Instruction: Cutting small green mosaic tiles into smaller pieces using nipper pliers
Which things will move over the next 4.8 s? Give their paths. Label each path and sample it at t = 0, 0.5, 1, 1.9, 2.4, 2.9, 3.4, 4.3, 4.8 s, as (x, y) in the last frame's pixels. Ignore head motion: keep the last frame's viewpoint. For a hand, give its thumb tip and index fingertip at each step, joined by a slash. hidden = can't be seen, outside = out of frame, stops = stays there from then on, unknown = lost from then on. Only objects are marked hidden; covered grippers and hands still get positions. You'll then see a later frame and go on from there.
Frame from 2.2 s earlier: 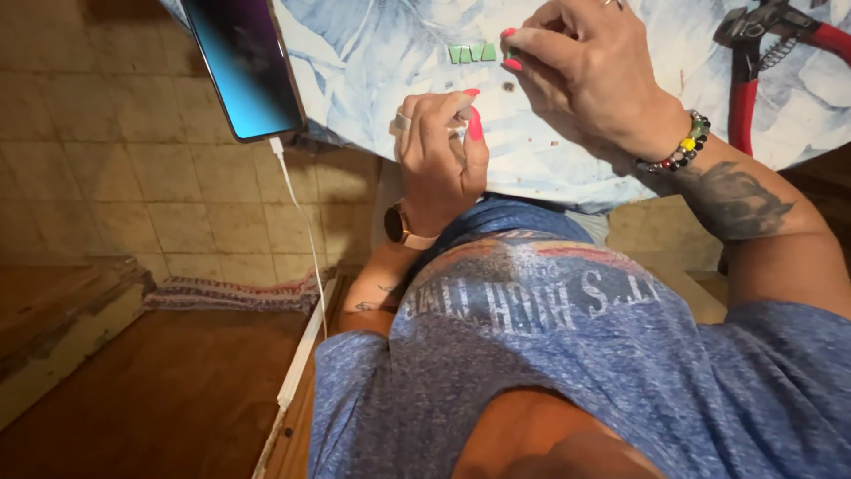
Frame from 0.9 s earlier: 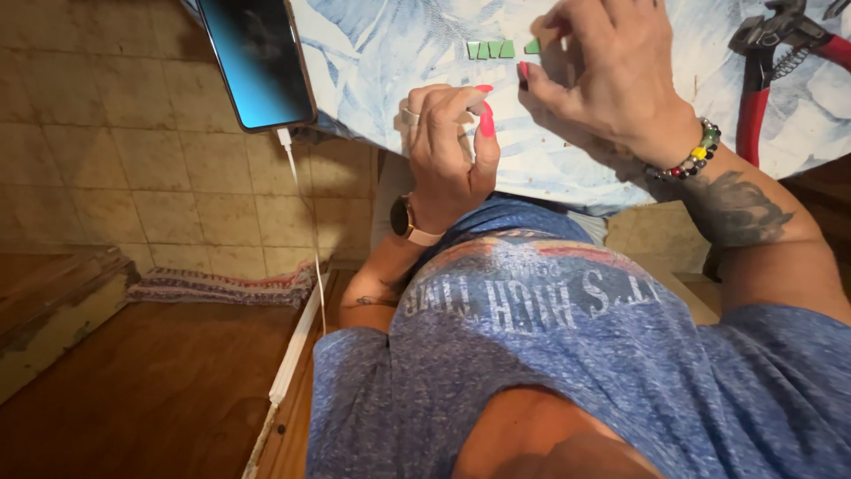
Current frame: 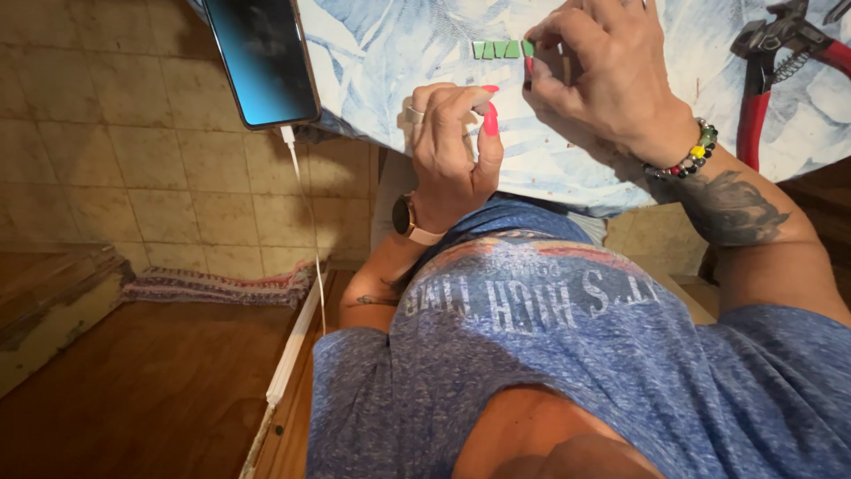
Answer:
red-handled nipper pliers: (775, 45) (775, 45) (775, 45) (811, 113) outside (793, 145) (808, 122) (760, 127) (751, 143)
small green tile fragment: (528, 48) (528, 48) (501, 52) stops
green square mosaic tile: hidden hidden (623, 90) hidden hidden hidden hidden (676, 183) (672, 195)
left hand: (487, 119)/(487, 95) (488, 120)/(486, 93) (536, 158)/(537, 133) unknown
right hand: (536, 60)/(541, 37) (536, 61)/(541, 36) (673, 85)/(696, 54) (788, 186)/(797, 193) outside outside/(846, 183) (848, 237)/(807, 167) (668, 189)/(719, 172) (654, 201)/(716, 188)

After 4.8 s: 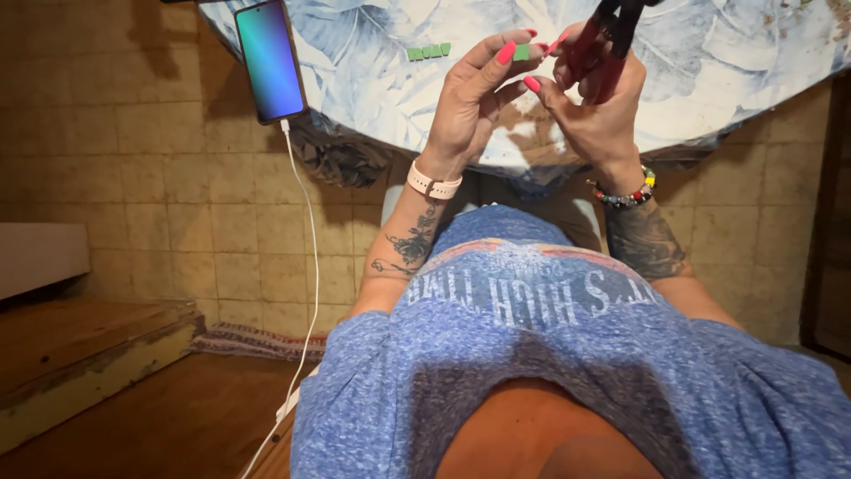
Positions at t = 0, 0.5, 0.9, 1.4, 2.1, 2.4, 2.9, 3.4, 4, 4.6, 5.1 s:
red-handled nipper pliers: (609, 32) (614, 36) (606, 45) (598, 52) (619, 61) (616, 66) (606, 78) (605, 82) (607, 83) (603, 87) (608, 93)
green square mosaic tile: (521, 52) (538, 56) (538, 68) (542, 85) (531, 70) (539, 59) (555, 62) (553, 64) (553, 68) (550, 71) (553, 79)
left hand: (511, 56)/(528, 35) (525, 70)/(533, 45) (507, 56)/(529, 58) (537, 78)/(529, 104) (531, 57)/(523, 87) (535, 49)/(530, 80) (547, 52)/(535, 79) (548, 56)/(535, 74) (547, 60)/(537, 76) (546, 64)/(537, 75) (549, 72)/(539, 83)
right hand: (526, 74)/(559, 45) (536, 61)/(570, 39) (539, 75)/(570, 43) (545, 91)/(565, 58) (621, 82)/(623, 69) (639, 100)/(633, 70) (651, 117)/(637, 87) (637, 113)/(632, 88) (641, 122)/(635, 84) (632, 124)/(632, 92) (638, 130)/(638, 101)

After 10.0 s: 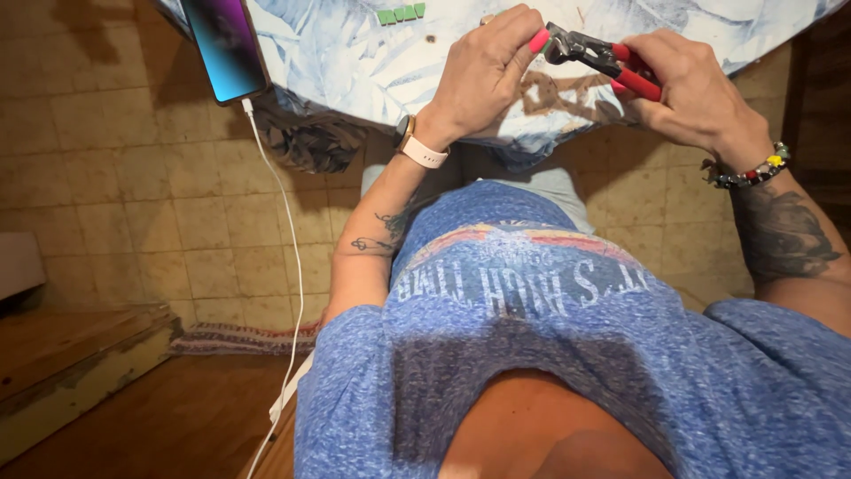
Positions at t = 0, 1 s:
red-handled nipper pliers: (600, 56) (620, 25)
left hand: (541, 37)/(531, 48) (547, 37)/(573, 52)
right hand: (627, 97)/(622, 53) (561, 41)/(583, 16)

